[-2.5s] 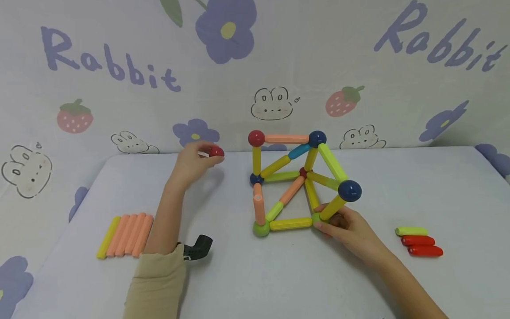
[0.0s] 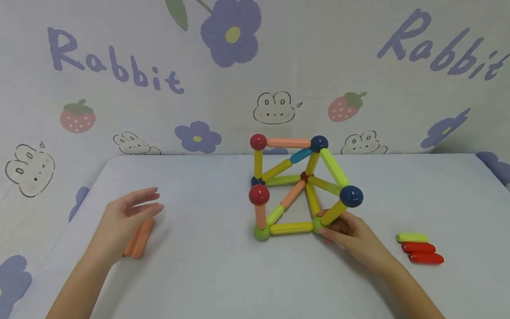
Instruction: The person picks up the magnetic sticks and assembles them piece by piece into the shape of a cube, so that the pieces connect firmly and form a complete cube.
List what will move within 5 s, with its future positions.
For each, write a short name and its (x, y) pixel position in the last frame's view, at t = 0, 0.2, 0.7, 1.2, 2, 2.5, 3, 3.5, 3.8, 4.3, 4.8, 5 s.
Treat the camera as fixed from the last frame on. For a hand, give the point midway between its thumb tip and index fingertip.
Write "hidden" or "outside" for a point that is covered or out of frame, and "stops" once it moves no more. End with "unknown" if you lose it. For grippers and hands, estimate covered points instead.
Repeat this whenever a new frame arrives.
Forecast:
long peach magnetic stick: (143, 238) (143, 238) (152, 238) (164, 231) (183, 224) (217, 201) (248, 176) (258, 166) stops
left hand: (174, 193) (168, 207) (171, 222) (179, 227) (199, 218) (228, 193) (255, 172) (263, 164) (263, 165) (232, 184) (165, 205) (142, 209)
right hand: (316, 215) (316, 215) (317, 216) (316, 214) (316, 214) (316, 214) (316, 215) (317, 214) (316, 214) (324, 216) (374, 220) (390, 223)

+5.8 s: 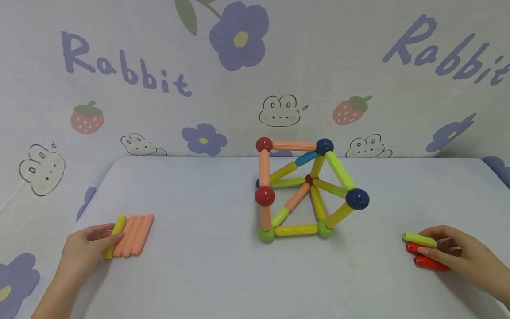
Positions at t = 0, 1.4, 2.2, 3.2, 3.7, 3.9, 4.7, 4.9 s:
long yellow magnetic stick: (115, 237) (228, 242) (272, 250) (255, 197) (239, 181) (247, 189) hidden hidden
short lime magnetic stick: (419, 239) (358, 239) (316, 242) (247, 149) (224, 147) (234, 158) (258, 168) (260, 167)
left hand: (135, 222) (242, 233) (282, 241) (259, 187) (243, 173) (251, 180) (265, 191) (266, 191)
right hand: (410, 232) (352, 231) (314, 231) (349, 187) stops

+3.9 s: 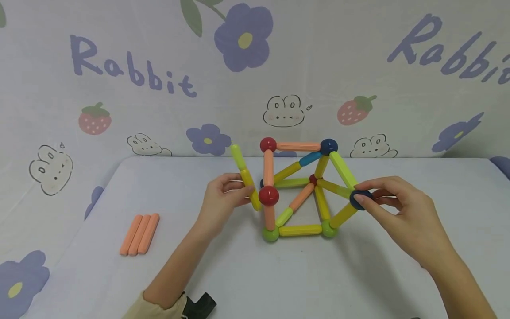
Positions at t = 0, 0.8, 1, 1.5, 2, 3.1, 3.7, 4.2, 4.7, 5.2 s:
magnetic stick cube frame: (312, 189) (312, 188) (312, 188) (312, 188) (312, 188) (312, 189) (311, 189) (305, 185) stops
red magnetic ball: (269, 196) (269, 196) (269, 196) (269, 196) (269, 196) (269, 196) (273, 201) (262, 182) (259, 157) (260, 158)
long peach magnetic stick: (269, 168) (269, 168) (269, 168) (269, 168) (269, 168) (269, 168) (270, 172) (272, 158) (285, 146) (285, 147)
long yellow magnetic stick: (251, 189) hidden hidden hidden hidden hidden hidden (272, 189) (276, 171) (279, 170)
short lime magnetic stick: (238, 158) (262, 168) (264, 167) hidden hidden hidden hidden (279, 159) (293, 152) (294, 153)
left hand: (255, 180) (269, 191) (270, 191) (270, 188) (265, 157) (263, 162) (265, 202) (262, 192) (253, 178) (183, 192)
right hand: (353, 191) (352, 191) (352, 191) (352, 191) (353, 191) (357, 184) (333, 204) (324, 216) (308, 225) (336, 205)

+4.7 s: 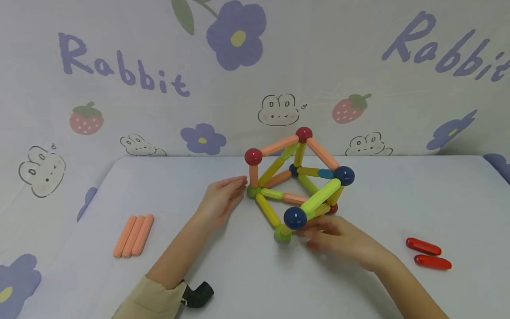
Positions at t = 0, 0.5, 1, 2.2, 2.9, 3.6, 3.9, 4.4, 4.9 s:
long peach magnetic stick: (124, 236) (125, 235) (126, 234) (203, 205) (259, 186) (266, 188) (269, 187) (270, 181) (270, 179)
left hand: (248, 178) (177, 192) (146, 219) (217, 193) (264, 179) (274, 185) (281, 189) (279, 181) (272, 184)
right hand: (304, 225) (331, 204) (323, 202) (323, 203) (325, 203) (325, 203) (324, 203) (324, 203) (331, 200)

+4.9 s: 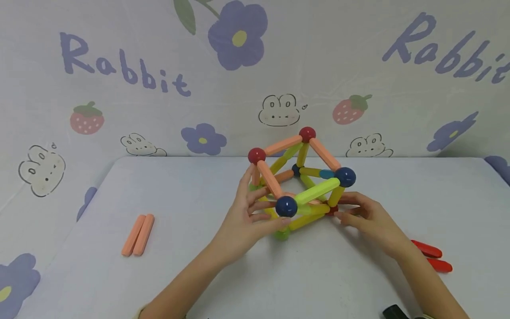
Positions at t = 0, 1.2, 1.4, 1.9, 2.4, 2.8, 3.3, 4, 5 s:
long peach magnetic stick: (133, 236) (140, 235) (139, 234) (187, 222) (257, 239) (282, 250) (279, 247) (224, 228) (252, 213)
short red magnetic stick: (427, 249) (420, 241) (418, 238) (388, 228) (341, 237) (322, 244) (316, 241) (255, 213) (259, 179)
left hand: (272, 184) (158, 220) (159, 219) (205, 212) (268, 230) (290, 240) (285, 238) (241, 218) (259, 198)
right hand: (332, 201) (405, 232) (401, 228) (373, 220) (328, 229) (308, 236) (320, 223) (334, 203) (326, 203)

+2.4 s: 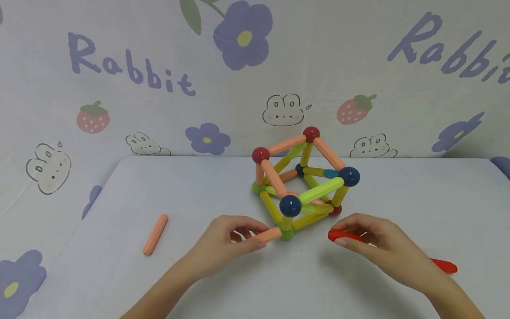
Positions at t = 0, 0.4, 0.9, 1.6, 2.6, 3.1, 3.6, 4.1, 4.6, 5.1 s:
long peach magnetic stick: (261, 237) (287, 249) (283, 246) (228, 227) (256, 212) (262, 214) (271, 206) (270, 201) (271, 199) (271, 196)
short red magnetic stick: (345, 237) (326, 244) (320, 241) (259, 212) (263, 179) (261, 178) (264, 174) (266, 167) stops
left hand: (272, 230) (294, 240) (289, 238) (244, 217) (262, 197) (266, 196) (273, 191) (272, 185) (274, 183) (275, 182)
right hand: (332, 229) (312, 235) (324, 223) (337, 203) (330, 204) stops

